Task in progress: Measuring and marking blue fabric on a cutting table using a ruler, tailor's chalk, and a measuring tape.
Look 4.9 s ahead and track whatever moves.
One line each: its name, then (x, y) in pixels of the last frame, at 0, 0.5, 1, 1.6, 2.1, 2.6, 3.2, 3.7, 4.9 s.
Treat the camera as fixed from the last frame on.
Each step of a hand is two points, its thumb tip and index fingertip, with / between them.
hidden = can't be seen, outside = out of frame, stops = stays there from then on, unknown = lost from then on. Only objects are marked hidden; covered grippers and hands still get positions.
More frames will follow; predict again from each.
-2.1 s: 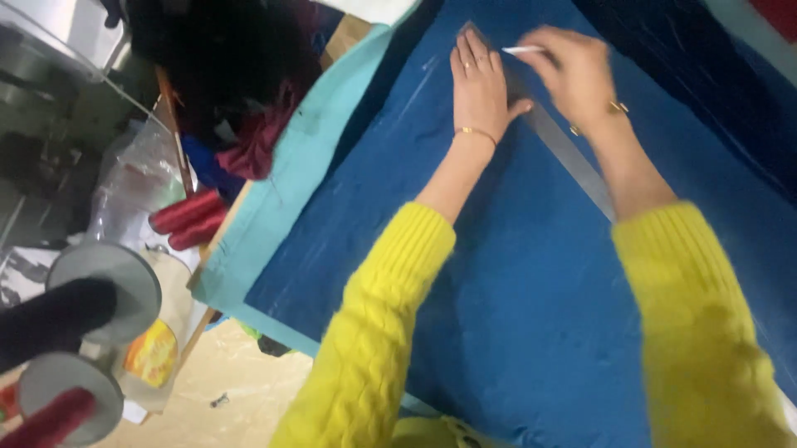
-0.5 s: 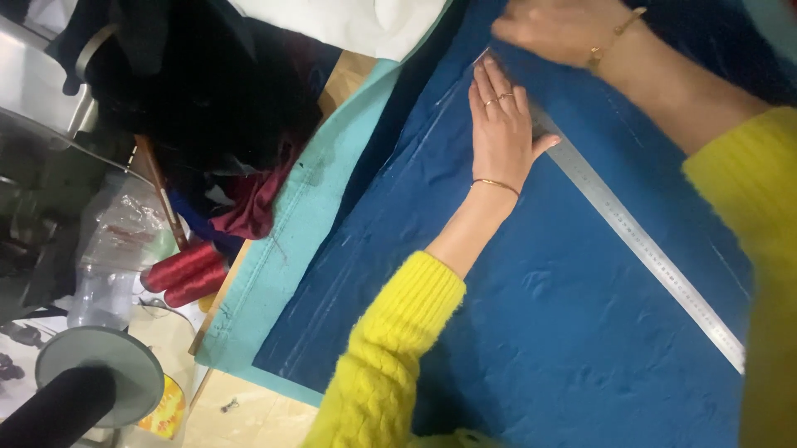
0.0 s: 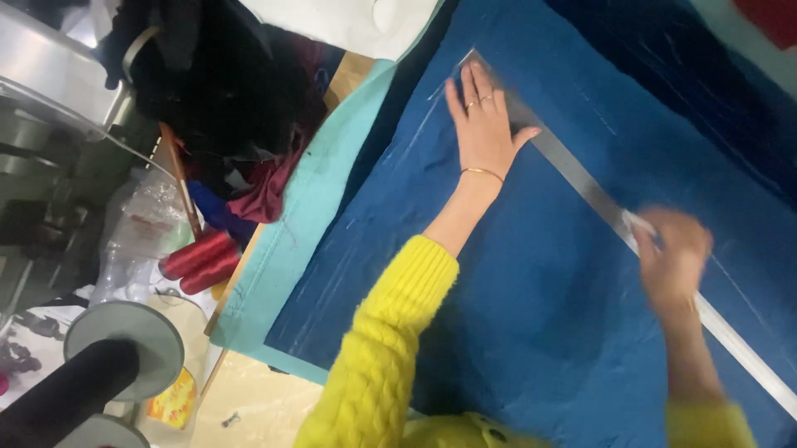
long steel ruler: (660, 259) (685, 283) (676, 272) (635, 288) (722, 335) (712, 335) stops
white tailor's chalk: (636, 223) (770, 422) (781, 447) outside outside outside outside outside outside
left hand: (545, 125)/(494, 79) (568, 134)/(520, 69) (586, 150)/(550, 85) (540, 150)/(519, 101) (536, 149)/(527, 103) (522, 142)/(507, 100) (526, 143)/(520, 102) (535, 144)/(527, 110) (530, 134)/(524, 107)
right hand: (639, 225)/(641, 215) (780, 416)/(780, 414) outside outside outside outside outside outside outside

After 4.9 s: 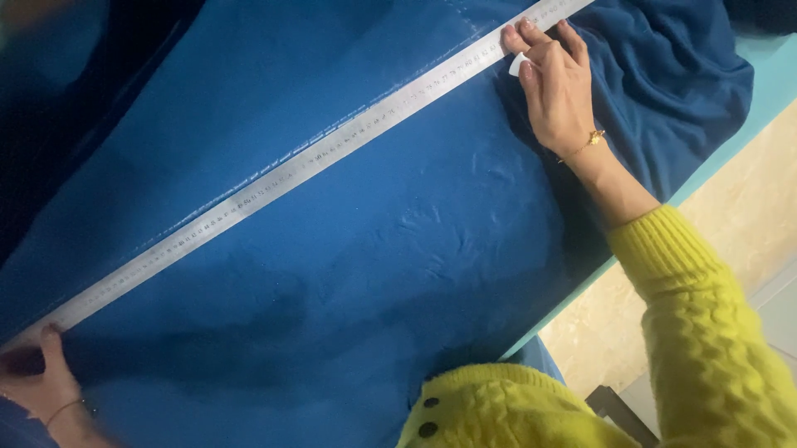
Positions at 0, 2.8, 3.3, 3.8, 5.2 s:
long steel ruler: (349, 137) (50, 325) (51, 328) (65, 313) (288, 434)
white tailor's chalk: (519, 65) hidden hidden hidden (320, 446)
left hand: (54, 328)/(9, 350) (8, 315)/outside (8, 315)/outside (15, 309)/outside outside

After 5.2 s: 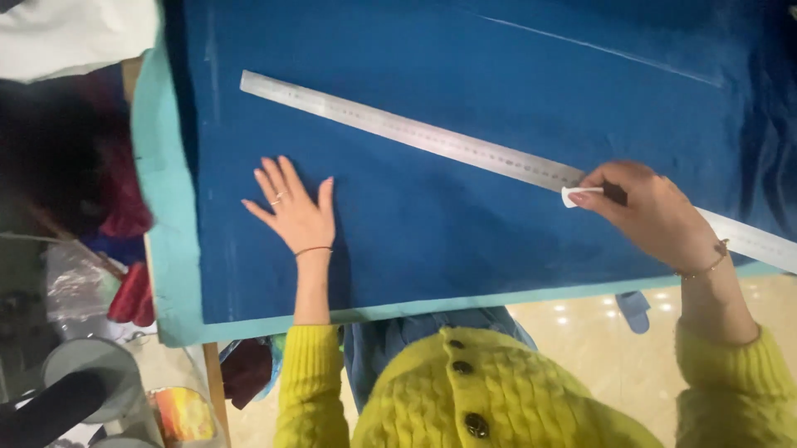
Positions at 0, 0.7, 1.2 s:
long steel ruler: (554, 177) (723, 137) (694, 36)
white tailor's chalk: (577, 195) (732, 149) (702, 41)
left hand: (329, 177)/(279, 158) (519, 252)/(500, 213) (535, 257)/(521, 216)
right hand: (573, 194)/(578, 201) (731, 152)/(733, 154) (704, 42)/(708, 40)

